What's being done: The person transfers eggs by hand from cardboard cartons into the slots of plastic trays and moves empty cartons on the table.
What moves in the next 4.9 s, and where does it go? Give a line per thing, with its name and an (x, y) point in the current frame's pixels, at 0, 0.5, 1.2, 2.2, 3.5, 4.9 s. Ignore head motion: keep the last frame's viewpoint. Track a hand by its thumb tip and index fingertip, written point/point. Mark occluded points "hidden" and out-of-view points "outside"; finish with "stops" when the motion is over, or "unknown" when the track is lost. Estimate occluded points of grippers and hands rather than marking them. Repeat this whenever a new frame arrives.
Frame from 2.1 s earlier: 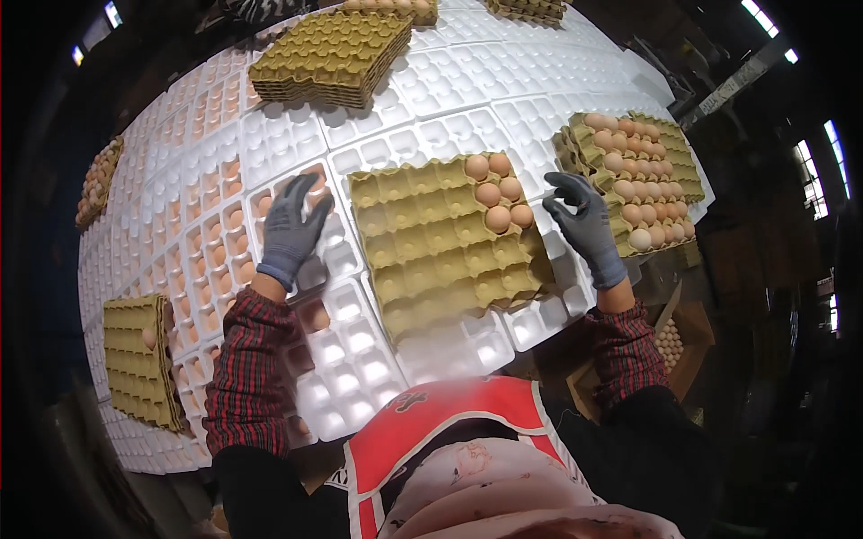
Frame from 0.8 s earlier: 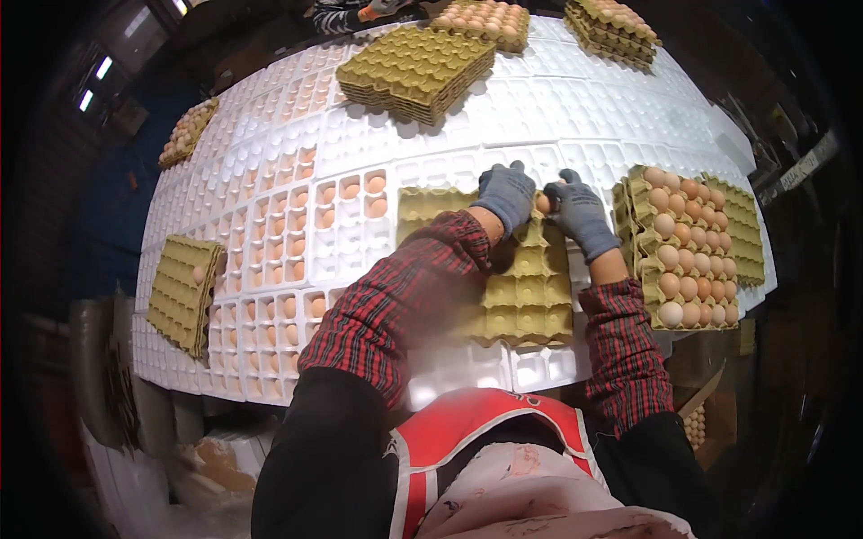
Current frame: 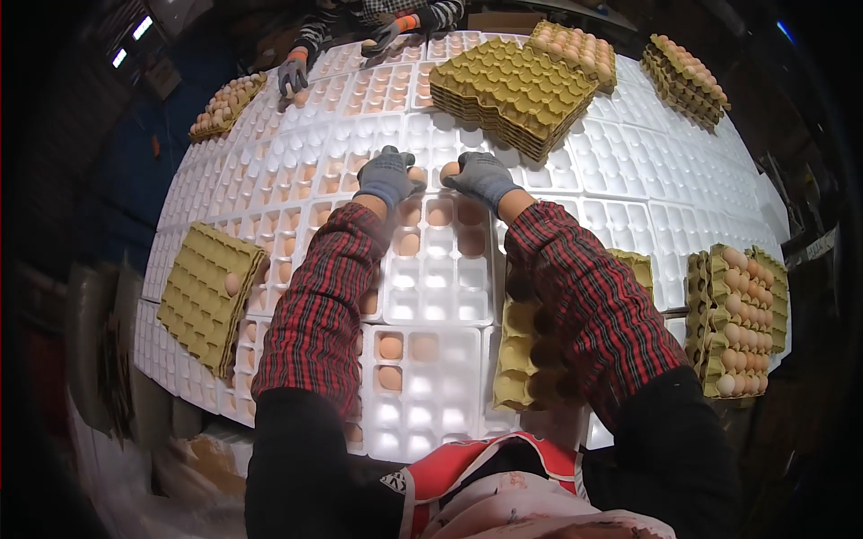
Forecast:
olive cardboard egg carton: (566, 330) (566, 330) (568, 316) (742, 281) (777, 302) (777, 302)
handful of brown eggs: (414, 178) (435, 174) hidden hidden hidden hidden
handful of brown eggs: hidden hidden hidden (718, 373) (723, 347) (425, 300)
handful of brown eggs: hidden hidden hidden (739, 375) (756, 345) (466, 298)
left hand: (418, 180)/(409, 158) (450, 134)/(439, 115) (482, 323)/(482, 266) (696, 401)/(714, 372) (711, 363)/(724, 330) (429, 306)/(415, 291)
right hand: (446, 175)/(462, 165) (514, 194)/(514, 179) (634, 368)/(646, 331) (776, 303)/(775, 303) (759, 349)/(758, 329) (479, 303)/(459, 285)

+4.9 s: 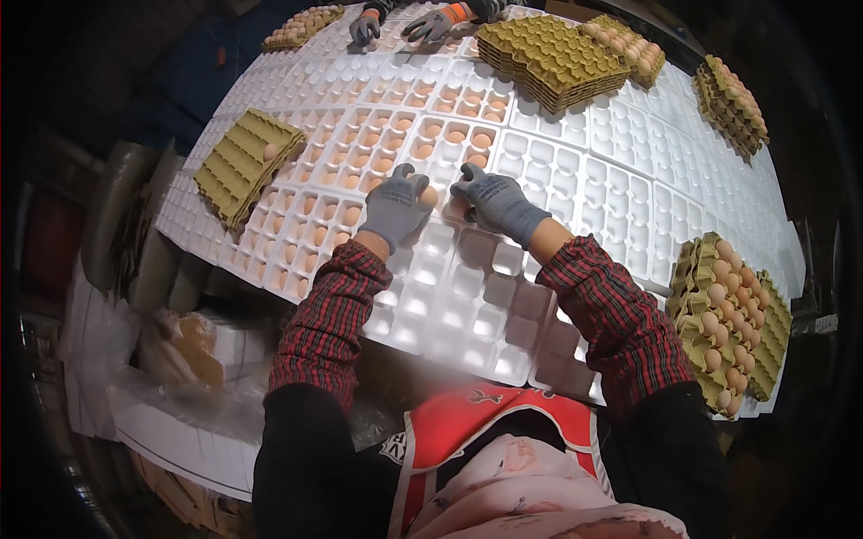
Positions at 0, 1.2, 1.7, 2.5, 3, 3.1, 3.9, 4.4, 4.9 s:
handful of brown eggs: hidden (704, 290) (699, 274) (701, 235) (485, 158) (440, 145) hidden hidden hidden
handful of brown eggs: hidden (718, 356) (728, 330) (763, 323) (595, 275) (570, 239) (541, 155) stops
handful of brown eggs: hidden hidden hidden hidden hidden hidden hidden (735, 392) (750, 407)
left hand: (427, 204)/(420, 189) (687, 326)/(703, 306) (694, 291)/(702, 274) (711, 241)/(710, 231) (502, 171)/(490, 153) (458, 163)/(448, 140) (531, 109)/(524, 97) (581, 136)/(579, 121) (705, 405)/(715, 391)
right hand: (470, 212)/(457, 192) (703, 364)/(715, 344) (715, 331)/(720, 315) (763, 322)/(757, 296) (590, 284)/(594, 264) (562, 249)/(573, 230) (549, 138)/(552, 118) (718, 388)/(735, 368) (742, 409)/(750, 394)

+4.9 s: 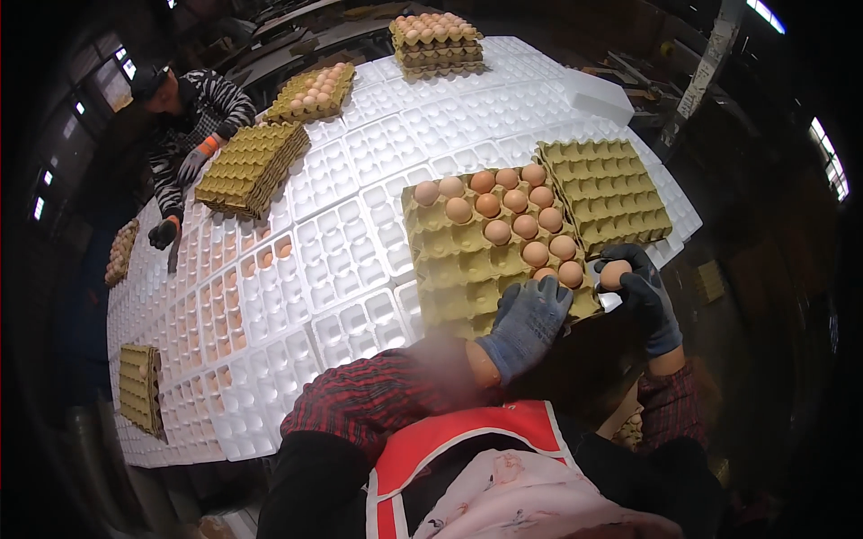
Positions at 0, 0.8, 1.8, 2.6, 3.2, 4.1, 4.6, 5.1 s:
handful of brown eggs: (546, 279) (529, 235) (281, 316) hidden hidden hidden hidden hidden
handful of brown eggs: (615, 275) (560, 233) (296, 309) (292, 303) stops
handful of brown eggs: hidden hidden hidden (456, 217) (493, 205) (509, 184) (353, 314) (254, 368)
handful of brown eggs: hidden hidden hidden (509, 219) (586, 185) (537, 156) (425, 332) (295, 373)
left hand: (558, 320)/(556, 300) (533, 255)/(531, 235) (284, 325)/(274, 314) (282, 286)/(273, 268) (498, 232)/(497, 213) (505, 205)/(501, 179) (378, 323)/(372, 276) (273, 372)/(258, 357)
right hand: (604, 287)/(605, 263) (567, 256)/(557, 226) (306, 319)/(296, 304) (383, 318)/(371, 288) (576, 189)/(574, 171) (536, 167)/(530, 155) (484, 272)/(435, 294) (327, 365)/(310, 356)

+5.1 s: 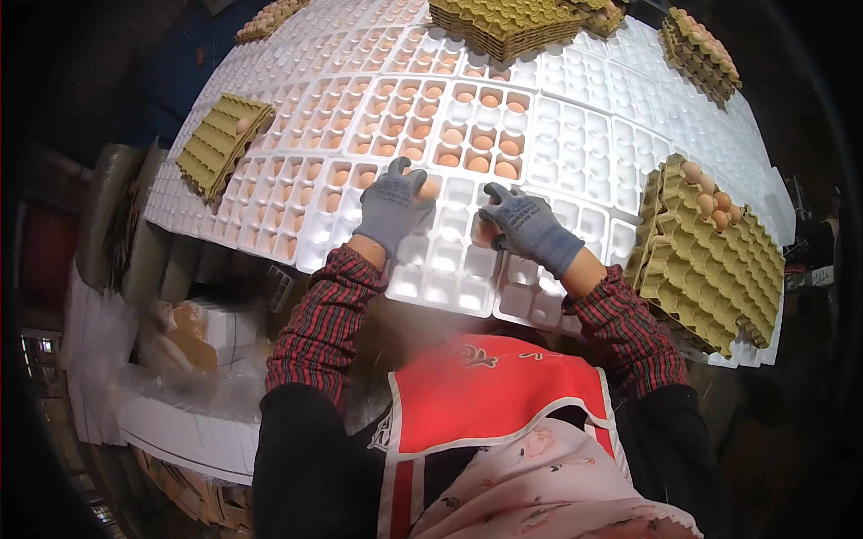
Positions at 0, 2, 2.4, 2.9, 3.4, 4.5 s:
handful of brown eggs: (700, 186) (719, 143) (662, 160) (649, 130) (554, 187) (362, 203)
handful of brown eggs: (725, 212) (746, 209) (692, 181) (702, 184) (716, 187) (390, 194)
left hand: (431, 204)/(423, 179) (693, 140)/(720, 135) (660, 158)/(658, 149) (638, 136)/(644, 105) (539, 209)/(556, 168) (365, 209)/(368, 190)
right hand: (502, 237)/(492, 216) (753, 185)/(743, 167) (692, 188)/(698, 177) (692, 174)/(696, 165) (708, 200)/(707, 176) (396, 183)/(389, 166)

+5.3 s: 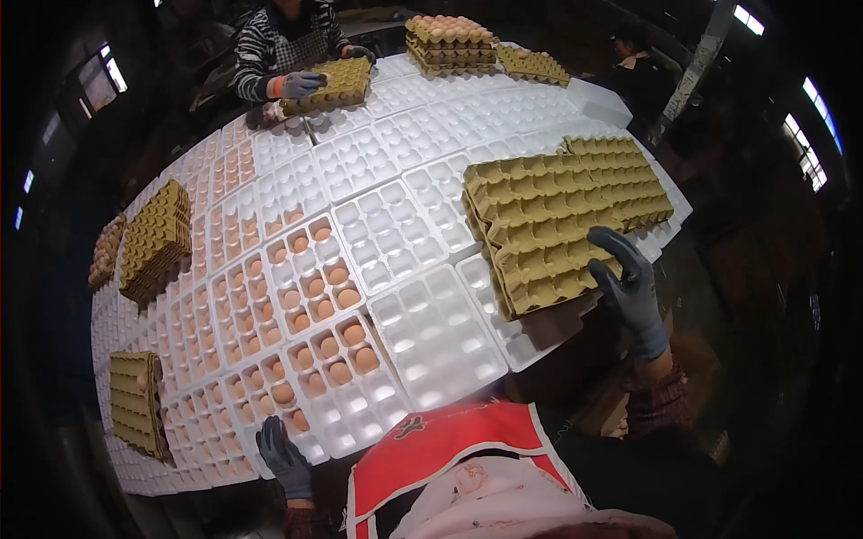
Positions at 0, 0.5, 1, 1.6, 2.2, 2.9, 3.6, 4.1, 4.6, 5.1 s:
olive cardboard egg carton: (550, 229) (579, 215) (655, 130) (624, 174) stops
handful of brown eggs: hidden hidden (518, 278) (518, 278) (521, 285) (552, 240) (298, 441) (292, 443) hidden hidden
handful of brown eggs: hidden hidden (598, 264) (598, 264) (598, 265) (624, 229) (412, 390) (335, 409) (335, 409) hidden
handful of brown eggs: hidden hidden hidden hidden hidden hidden hidden hidden (579, 253) (596, 262)
left hand: (286, 437)/(276, 418) (333, 362)/(305, 338) (301, 374)/(276, 359) (511, 306)/(507, 272) (524, 303)/(525, 268) (547, 275)/(543, 265) (313, 441)/(289, 436) (245, 426)/(231, 417) (255, 398)/(239, 385) (506, 279)/(506, 244)
right hand: (589, 267)/(595, 236) (643, 224)/(641, 213) (682, 168)/(680, 174) (633, 220)/(645, 202) (602, 277)/(601, 255) (610, 239)/(603, 217) (424, 405)/(398, 383) (336, 386)/(328, 373) (467, 379)/(450, 360) (591, 275)/(591, 250)

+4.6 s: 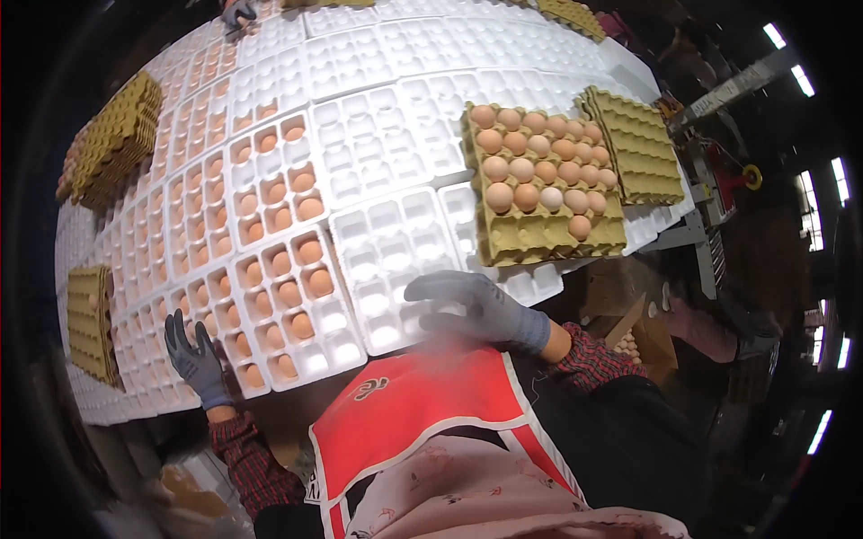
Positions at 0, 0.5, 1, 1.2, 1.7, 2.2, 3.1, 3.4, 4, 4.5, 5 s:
handful of brown and pale eggs: (526, 197) (513, 197) (543, 195) (544, 195) (565, 189) (550, 208) (321, 361) hidden hidden hidden hidden
handful of brown eggs: (583, 213) (592, 226) (594, 205) (622, 214) (599, 198) (569, 196) (496, 248) (377, 306) hidden hidden hidden
handful of brown eggs: hidden hidden hidden hidden hidden hidden hidden hidden (565, 164) (584, 155) (566, 148)
handful of brown eggs: hidden hidden hidden hidden hidden hidden hidden hidden (609, 169) (620, 156) (624, 122)
left hand: (201, 322)/(186, 308) (490, 219)/(498, 181) (530, 181)/(517, 181) (514, 211)/(521, 185) (537, 204)/(548, 177) (536, 228)/(532, 179) (326, 354)/(314, 333) (342, 297)/(332, 270) (468, 238)/(471, 207) (592, 183)/(590, 168) (564, 156)/(565, 143)
right hand: (430, 327)/(414, 303) (582, 238)/(588, 212) (579, 211)/(588, 194) (626, 186)/(618, 177) (590, 213)/(589, 191) (571, 213)/(572, 189) (505, 274)/(489, 228) (407, 316)/(375, 298) (577, 217)/(580, 186) (603, 165)/(604, 143) (608, 133)/(599, 109)

